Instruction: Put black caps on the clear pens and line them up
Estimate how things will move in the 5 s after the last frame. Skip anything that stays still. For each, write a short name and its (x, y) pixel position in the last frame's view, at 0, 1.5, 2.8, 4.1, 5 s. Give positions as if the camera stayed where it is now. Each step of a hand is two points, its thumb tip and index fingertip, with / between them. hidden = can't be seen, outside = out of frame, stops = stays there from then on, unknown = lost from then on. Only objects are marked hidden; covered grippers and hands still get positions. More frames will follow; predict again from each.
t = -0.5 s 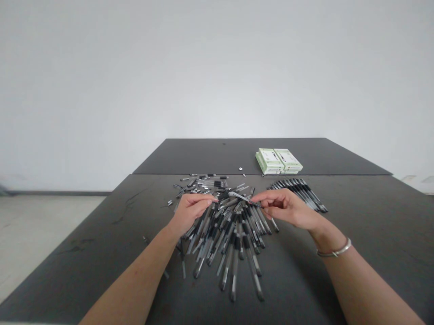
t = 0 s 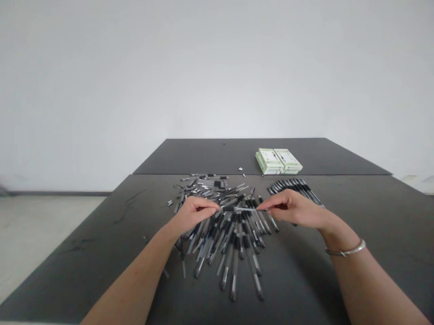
small silver pen tip: hidden hidden (240, 176) (249, 199) (247, 205)
right hand: (268, 214)/(256, 216) (247, 208)/(247, 203) (241, 174)/(244, 175) (248, 202)/(246, 199) (246, 208)/(242, 204)

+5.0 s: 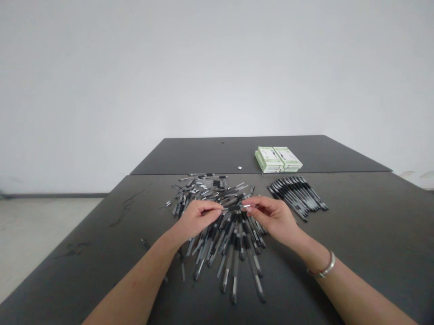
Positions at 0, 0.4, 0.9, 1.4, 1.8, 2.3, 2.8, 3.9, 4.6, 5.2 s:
right hand: (247, 209)/(242, 205) (246, 209)/(242, 208) (248, 208)/(243, 207) (247, 209)/(245, 212) (248, 211)/(244, 205) (247, 209)/(248, 221) (247, 210)/(246, 216) (247, 210)/(245, 209) (246, 207)/(249, 219) (245, 210)/(247, 221)

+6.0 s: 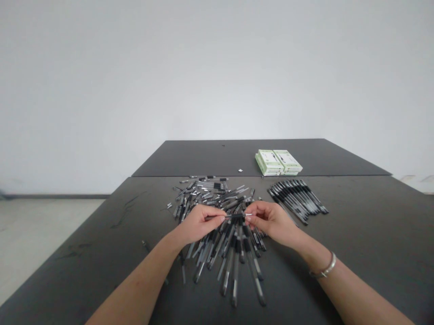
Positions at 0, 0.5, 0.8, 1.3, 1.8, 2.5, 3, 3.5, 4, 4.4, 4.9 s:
right hand: (243, 217)/(247, 220) (244, 214)/(245, 220) (243, 218)/(245, 215) (243, 215)/(245, 220) (247, 213)/(245, 210) (246, 215)/(246, 220) (247, 214)/(245, 220) (246, 212)/(250, 230) (246, 215)/(248, 225) (246, 216)/(247, 221) (245, 215)/(249, 225)

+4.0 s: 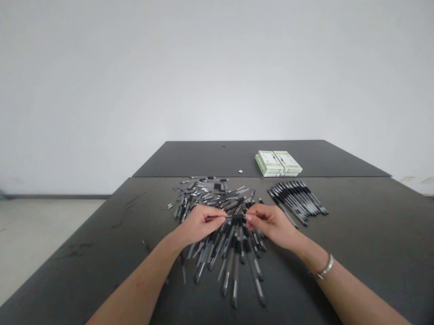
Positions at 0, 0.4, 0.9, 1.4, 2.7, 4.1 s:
clear pen with black grip: (227, 217) (227, 216) (227, 218) (221, 208) (220, 206) (225, 215)
small silver pen tip: (246, 217) (248, 216) (246, 218) (240, 201) (239, 199) (245, 213)
black pen cap: hidden hidden hidden hidden (249, 197) (254, 211)
left hand: (225, 219)/(230, 223) (225, 220)/(231, 223) (225, 220)/(230, 224) (219, 209)/(224, 212) (218, 207)/(222, 210) (224, 217)/(228, 220)
right hand: (246, 216)/(248, 226) (246, 217)/(247, 222) (245, 216)/(249, 226) (259, 200)/(254, 201) (249, 200)/(246, 200) (250, 216)/(247, 211)

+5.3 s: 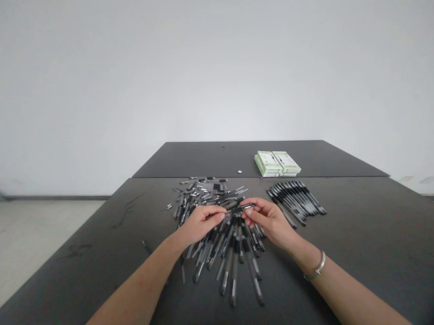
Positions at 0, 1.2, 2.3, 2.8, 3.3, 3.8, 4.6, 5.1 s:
clear pen with black grip: (227, 211) (278, 204) hidden hidden hidden hidden hidden hidden
black pen cap: (245, 208) (270, 196) hidden hidden hidden hidden hidden hidden
row of capped black pens: (297, 200) (300, 196) (305, 195) (307, 194) (308, 194) (309, 200) stops
clear pen with black grip: hidden (268, 216) (268, 216) (268, 216) (268, 216) (268, 217) (254, 213) (230, 210)
left hand: (225, 216)/(230, 218) (222, 214)/(228, 216) (219, 212)/(225, 213) (218, 211)/(225, 212) (219, 211)/(225, 212) (218, 211)/(225, 212) (221, 209)/(225, 209) (229, 219)/(231, 219)
right hand: (247, 211)/(242, 205) (274, 203)/(273, 202) (285, 200)/(288, 198) (289, 199)/(292, 198) (288, 199)/(291, 197) (263, 206)/(267, 210) (255, 204)/(258, 215) (235, 208)/(236, 213)

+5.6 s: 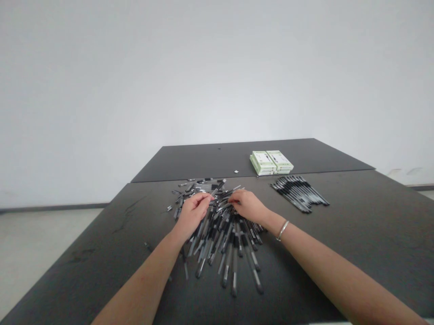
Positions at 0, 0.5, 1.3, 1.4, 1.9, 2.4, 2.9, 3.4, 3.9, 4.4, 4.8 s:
right hand: (236, 203)/(229, 205) (229, 213)/(225, 213) (226, 221)/(223, 222) (227, 219)/(224, 221) (223, 218)/(218, 218) (211, 222)/(207, 221) (212, 227)/(210, 230) (208, 235)/(207, 239) (207, 233)/(209, 236) (247, 195)/(242, 194) (256, 194)/(248, 193)

